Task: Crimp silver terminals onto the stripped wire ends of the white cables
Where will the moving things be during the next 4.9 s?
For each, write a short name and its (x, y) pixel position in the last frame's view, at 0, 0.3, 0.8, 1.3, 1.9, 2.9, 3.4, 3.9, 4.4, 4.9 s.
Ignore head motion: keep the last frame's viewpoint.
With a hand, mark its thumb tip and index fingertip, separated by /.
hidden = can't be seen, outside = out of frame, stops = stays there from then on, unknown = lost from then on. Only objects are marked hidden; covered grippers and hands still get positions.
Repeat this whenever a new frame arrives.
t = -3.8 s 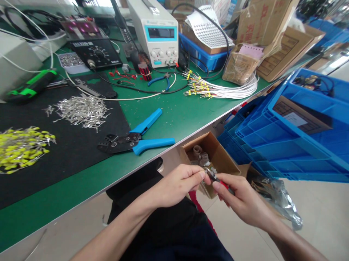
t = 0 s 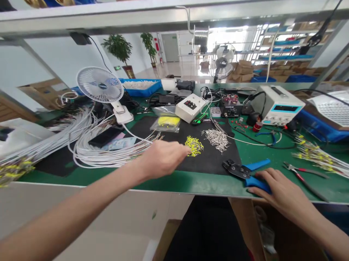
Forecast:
blue-handled crimping tool: (246, 175) (246, 168) (227, 116) (214, 122) (213, 122) (211, 123) (201, 126) (198, 128) (198, 132) (198, 131)
white cable with stripped ends: (139, 138) (155, 152) (156, 149) stops
yellow-collared silver terminal: hidden hidden hidden hidden (197, 121) (206, 134) (190, 115) (190, 117) stops
left hand: (184, 155)/(186, 153) (184, 164)/(188, 160) (182, 153)/(182, 154) (180, 151)/(181, 152) (195, 121)/(195, 121) (199, 139)/(205, 133) (189, 117)/(189, 118) (189, 120)/(190, 120) stops
right hand: (252, 188)/(256, 178) (255, 182)/(259, 175) (227, 122)/(226, 124) (215, 129)/(215, 128) (213, 128)/(214, 130) (209, 132)/(208, 134) (209, 134)/(204, 133) (211, 137)/(200, 134) (207, 138)/(192, 138) (206, 136)/(191, 139)

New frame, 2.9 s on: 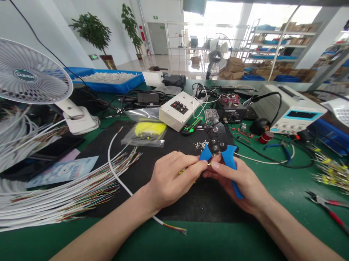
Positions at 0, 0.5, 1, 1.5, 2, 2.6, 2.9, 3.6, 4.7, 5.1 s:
blue-handled crimping tool: (219, 150) (205, 163) (200, 167) (200, 172) (201, 175) (200, 177) (202, 177) (209, 171) (219, 158) (231, 148)
white cable with stripped ends: (129, 191) (129, 191) (129, 191) (129, 191) (129, 191) (129, 191) (129, 191) (129, 191) (128, 195) (153, 174)
yellow-collared silver terminal: (209, 165) (181, 132) (181, 137) (182, 139) (184, 139) (185, 139) (182, 141) hidden (201, 133) (218, 119)
left hand: (197, 172)/(207, 165) (178, 137)/(179, 136) (180, 143)/(181, 141) (180, 145)/(181, 144) (180, 145)/(181, 143) (181, 146)/(182, 143) (182, 147)/(183, 142) (180, 141)/(185, 142) (171, 220)/(171, 226) (209, 172)/(210, 168)
right hand: (214, 165)/(212, 167) (219, 180)/(208, 175) (223, 186)/(201, 178) (214, 186)/(185, 179) (214, 185)/(184, 185) (211, 191)/(182, 188) (209, 199)/(188, 193) (227, 178)/(210, 155) (215, 170)/(221, 165) (216, 169)/(217, 166)

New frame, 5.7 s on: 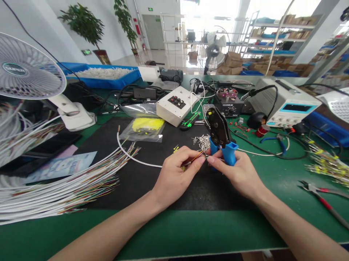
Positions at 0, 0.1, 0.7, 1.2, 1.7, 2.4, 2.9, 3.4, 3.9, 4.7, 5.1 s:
blue-handled crimping tool: (222, 141) (220, 144) (208, 153) (208, 157) (210, 156) (210, 156) (209, 156) (211, 156) (211, 154) (214, 152) (230, 141)
white cable with stripped ends: (152, 165) (146, 162) (127, 157) (125, 157) (128, 158) (128, 159) (128, 158) (125, 161) (123, 161) (125, 159) (126, 159)
yellow-collared silver terminal: (210, 113) (205, 117) (192, 129) hidden hidden hidden hidden hidden hidden (187, 142) (191, 144)
left hand: (201, 161)/(203, 161) (195, 154)/(196, 155) (179, 139)/(179, 138) (179, 141)/(181, 141) (181, 144)/(184, 145) (181, 145)/(183, 145) (180, 146)/(183, 147) (180, 148)/(182, 151) (179, 148)/(182, 149) (177, 147)/(181, 149) (179, 151)/(183, 152)
right hand: (209, 160)/(210, 161) (210, 160)/(210, 159) (203, 168)/(208, 158) (207, 169)/(205, 148) (217, 168)/(209, 143) (217, 166)/(210, 144) (216, 167)/(209, 146) (213, 164)/(208, 151) (215, 161)/(210, 149) (209, 160)/(207, 138) (215, 149)/(217, 134)

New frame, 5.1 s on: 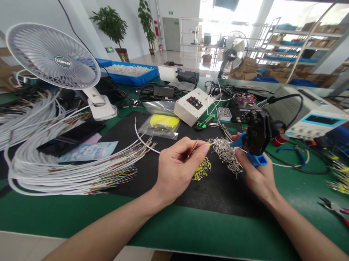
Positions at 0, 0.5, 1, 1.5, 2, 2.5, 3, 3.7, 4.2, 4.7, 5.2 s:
blue-handled crimping tool: (254, 145) (257, 144) (263, 139) (263, 139) (263, 139) (259, 143) (250, 154) (237, 171) (239, 174) (238, 176) (237, 177)
white cable with stripped ends: (153, 150) (165, 156) (183, 173) stops
yellow-collared silver terminal: (211, 144) (226, 168) (226, 189) stops
yellow-collared silver terminal: hidden hidden hidden hidden (216, 164) (219, 128) (216, 134) (214, 131) (222, 139) (219, 139) (217, 139)
left hand: (206, 149)/(208, 150) (221, 172)/(221, 173) (208, 175)/(204, 175) (204, 175)/(201, 176) (214, 170)/(213, 171) (220, 127)/(217, 125) (215, 135)/(212, 132) (211, 131)/(213, 134) (219, 141)/(217, 141) stops
right hand: (237, 152)/(238, 137) (240, 150)/(240, 136) (249, 145)/(244, 135) (252, 144)/(248, 131) (250, 148)/(246, 133) (252, 159)/(246, 143) (249, 166)/(229, 153) (244, 198)/(211, 184) (249, 201)/(212, 188) (251, 202)/(210, 190) (251, 210)/(207, 191)

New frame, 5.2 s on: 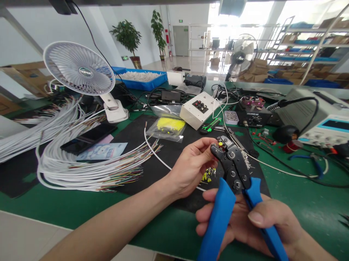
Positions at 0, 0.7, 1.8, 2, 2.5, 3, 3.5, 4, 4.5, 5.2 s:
blue-handled crimping tool: (239, 186) (237, 183) (242, 173) (241, 171) (235, 171) (236, 170) (236, 171) (261, 145) (263, 147) (267, 149)
white cable with stripped ends: (166, 165) (166, 165) (166, 165) (166, 165) (166, 165) (166, 165) (166, 165) (174, 168) (182, 165) (177, 168)
yellow-collared silver terminal: (231, 196) (231, 196) (231, 196) (231, 196) (231, 196) (231, 196) (231, 196) (231, 196) (232, 166) hidden
yellow-collared silver terminal: (220, 144) (219, 143) hidden hidden hidden hidden hidden hidden (255, 115) (267, 113)
left hand: (219, 147)/(219, 146) (219, 148)/(217, 146) (214, 142)/(217, 141) (217, 147)/(218, 147) (213, 156)/(213, 159) (213, 156)/(213, 160) (213, 156)/(214, 160) (225, 196)/(218, 189) (227, 172)/(226, 171) (228, 164)/(230, 160)
right hand: (253, 222)/(208, 197) (253, 213)/(213, 202) (259, 184)/(245, 160) (257, 181)/(246, 159) (253, 179)/(244, 159) (252, 176)/(244, 157) (252, 178)/(244, 161) (253, 157)/(264, 157) (249, 159)/(248, 163) (243, 164)/(244, 160)

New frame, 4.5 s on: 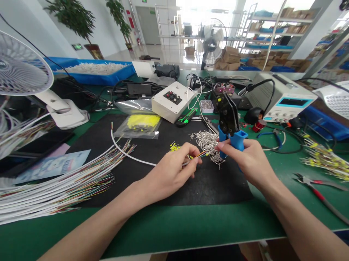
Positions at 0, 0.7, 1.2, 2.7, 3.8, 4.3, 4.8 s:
blue-handled crimping tool: (230, 130) (233, 132) (228, 139) (203, 160) (209, 155) (210, 154) (209, 151)
white cable with stripped ends: (149, 164) (142, 168) (145, 167) (110, 158) (111, 154) (108, 157) (103, 161)
yellow-collared silver terminal: (208, 154) hidden hidden hidden (164, 124) (164, 126) (161, 126)
yellow-collared silver terminal: (220, 100) (229, 96) (225, 100) (184, 133) hidden hidden hidden
left hand: (199, 160)/(200, 160) (198, 153)/(201, 149) (201, 158)/(205, 153) (173, 137)/(176, 137) (178, 142)/(180, 142) stops
right hand: (219, 144)/(219, 148) (213, 149)/(215, 146) (206, 156)/(208, 153) (198, 175)/(200, 153) (216, 167)/(208, 140) (212, 162)/(207, 146) (211, 159)/(207, 147)

